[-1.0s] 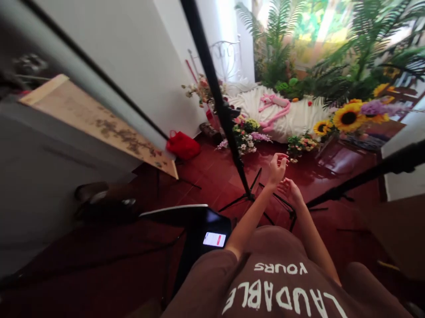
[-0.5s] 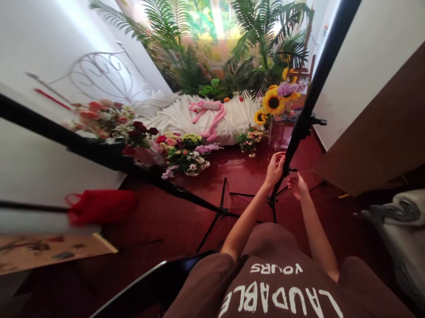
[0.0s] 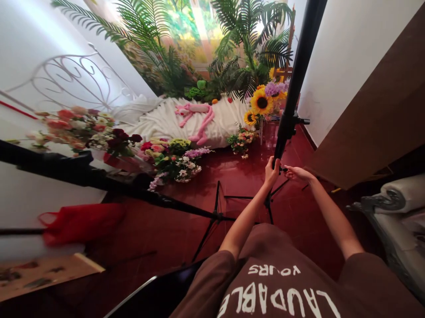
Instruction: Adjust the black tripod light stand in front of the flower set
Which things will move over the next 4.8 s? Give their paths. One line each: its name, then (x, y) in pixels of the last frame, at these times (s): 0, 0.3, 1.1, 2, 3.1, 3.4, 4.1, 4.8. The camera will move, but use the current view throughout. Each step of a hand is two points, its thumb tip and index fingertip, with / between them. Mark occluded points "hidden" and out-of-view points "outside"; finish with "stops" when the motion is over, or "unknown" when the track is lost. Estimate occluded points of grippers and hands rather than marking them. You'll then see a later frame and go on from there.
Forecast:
black tripod light stand with hanging cable: (286, 126) (287, 127) (289, 127) (284, 135) (282, 137) (282, 137) (271, 169) (271, 169)
left hand: (278, 159)/(280, 163) (279, 159)/(280, 164) (278, 161)/(279, 164) (278, 171)/(275, 164) (280, 170)/(276, 164) (279, 170)/(276, 165) (250, 166)/(252, 166) (134, 222)/(148, 213)
right hand: (284, 168)/(284, 171) (284, 172)/(285, 171) (273, 131)/(280, 127) (271, 161)/(277, 156) (285, 171)/(283, 169) (285, 168)/(286, 177) (266, 182)/(266, 183) (180, 210)/(179, 213)

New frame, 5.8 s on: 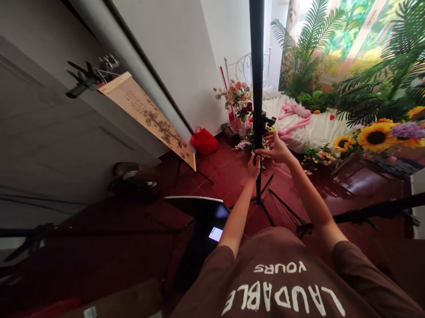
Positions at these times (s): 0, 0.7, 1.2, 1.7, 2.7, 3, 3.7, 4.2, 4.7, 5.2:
black tripod light stand: (258, 125) (257, 130) (256, 131) (257, 133) (257, 139) (263, 140) (276, 143) stops
black tripod light stand with hanging cable: (375, 210) (375, 210) (375, 210) (375, 210) (375, 210) (375, 210) (375, 210) outside outside outside
right hand: (257, 153)/(262, 139) (251, 146)/(255, 146) (256, 155)/(259, 151) (263, 167)/(265, 159) (263, 169)/(264, 166) (274, 173)/(269, 170) (342, 215)/(348, 214) (383, 223)/(378, 231) (371, 225)/(367, 223) (378, 228)/(376, 216)

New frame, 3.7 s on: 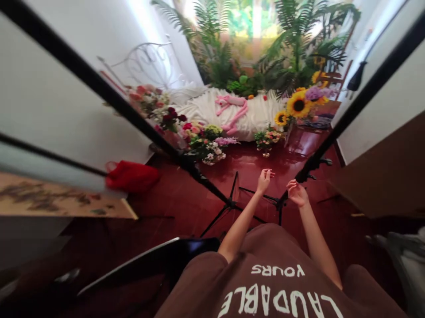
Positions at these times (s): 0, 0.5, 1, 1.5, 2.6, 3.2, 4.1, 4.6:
black tripod light stand: (149, 133) (149, 133) (149, 133) (149, 133) (149, 133) (149, 133) (149, 133) (176, 144)
black tripod light stand with hanging cable: (335, 133) (331, 136) (329, 139) (332, 137) (342, 133) (342, 135) (300, 174) (300, 174)
left hand: (269, 170)/(271, 171) (308, 171)/(308, 171) (306, 171)/(307, 170) (311, 168)/(310, 166) (326, 148)/(328, 145) (323, 152)/(327, 153) (209, 183)/(217, 182) (186, 170)/(191, 165)
right hand: (292, 183)/(296, 181) (318, 174)/(318, 182) (313, 179)/(311, 179) (318, 179)/(314, 171) (316, 172)/(315, 172) (314, 175)/(316, 173) (236, 187)/(233, 187) (200, 175)/(209, 182)

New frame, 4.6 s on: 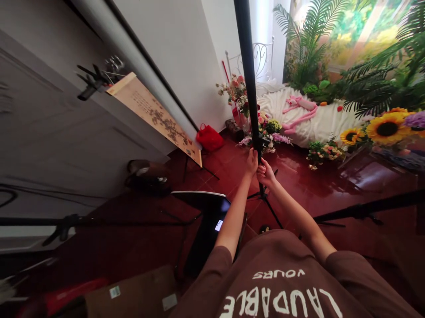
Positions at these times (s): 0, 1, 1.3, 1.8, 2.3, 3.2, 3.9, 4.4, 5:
black tripod light stand: (255, 128) (251, 114) (251, 114) (251, 114) (251, 118) hidden (268, 134) stops
black tripod light stand with hanging cable: (369, 208) (369, 208) (369, 208) (369, 208) (369, 208) (369, 208) (369, 208) outside outside
left hand: (256, 150)/(258, 148) (254, 144)/(258, 145) (251, 121)/(257, 127) (247, 111)/(258, 118) (247, 114)/(257, 118) unknown
right hand: (261, 158)/(265, 167) (262, 167)/(265, 167) (261, 168)/(265, 162) (261, 160)/(261, 169) (259, 162)/(266, 165) (278, 174)/(275, 174) (354, 229)/(353, 228) (383, 222)/(377, 228) (380, 221)/(375, 221)

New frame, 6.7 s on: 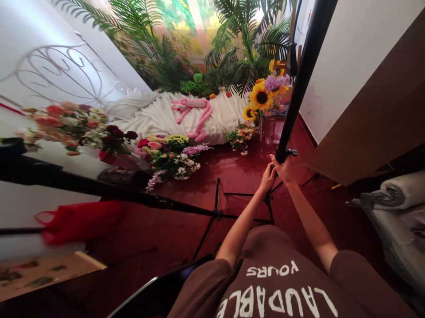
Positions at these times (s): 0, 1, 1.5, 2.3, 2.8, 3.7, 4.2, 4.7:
black tripod light stand: (106, 191) (106, 191) (106, 191) (106, 191) (14, 186) (15, 195) (50, 196) (63, 193)
black tripod light stand with hanging cable: (287, 131) (288, 132) (288, 130) (279, 161) stops
left hand: (276, 168)/(276, 163) (276, 168)/(277, 164) (277, 168)/(277, 164) (105, 218)/(119, 207) (116, 205)/(143, 197) (130, 204)/(146, 197) (138, 202)/(141, 195) (141, 203)/(141, 196)
right hand: (272, 155)/(279, 149) (288, 169)/(286, 169) (286, 163)/(289, 172) (186, 202)/(188, 211) (150, 206)/(170, 209) outside/(11, 175) (87, 214)/(105, 202) (145, 204)/(157, 193)

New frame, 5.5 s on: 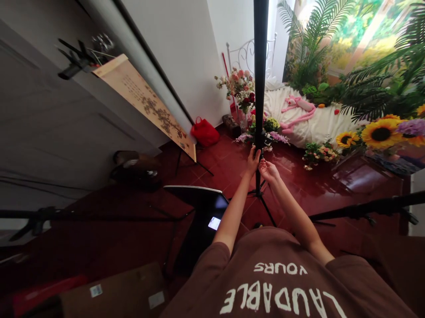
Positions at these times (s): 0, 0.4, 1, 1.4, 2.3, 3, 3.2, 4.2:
black tripod light stand with hanging cable: (369, 208) (369, 208) (369, 208) (417, 186) (420, 186) (424, 188) outside (422, 187)
left hand: (259, 149)/(258, 145) (262, 178)/(261, 175) (351, 202)/(352, 204) (368, 213)/(365, 209) (368, 212)/(371, 206) (405, 203)/(404, 198) outside (398, 204)/(396, 198)
right hand: (261, 159)/(261, 159) (283, 178)/(282, 174) (366, 223)/(366, 228) (377, 220)/(371, 224) (378, 221)/(382, 217) (371, 223)/(376, 220) (371, 222)/(375, 219) (375, 217)/(374, 212)

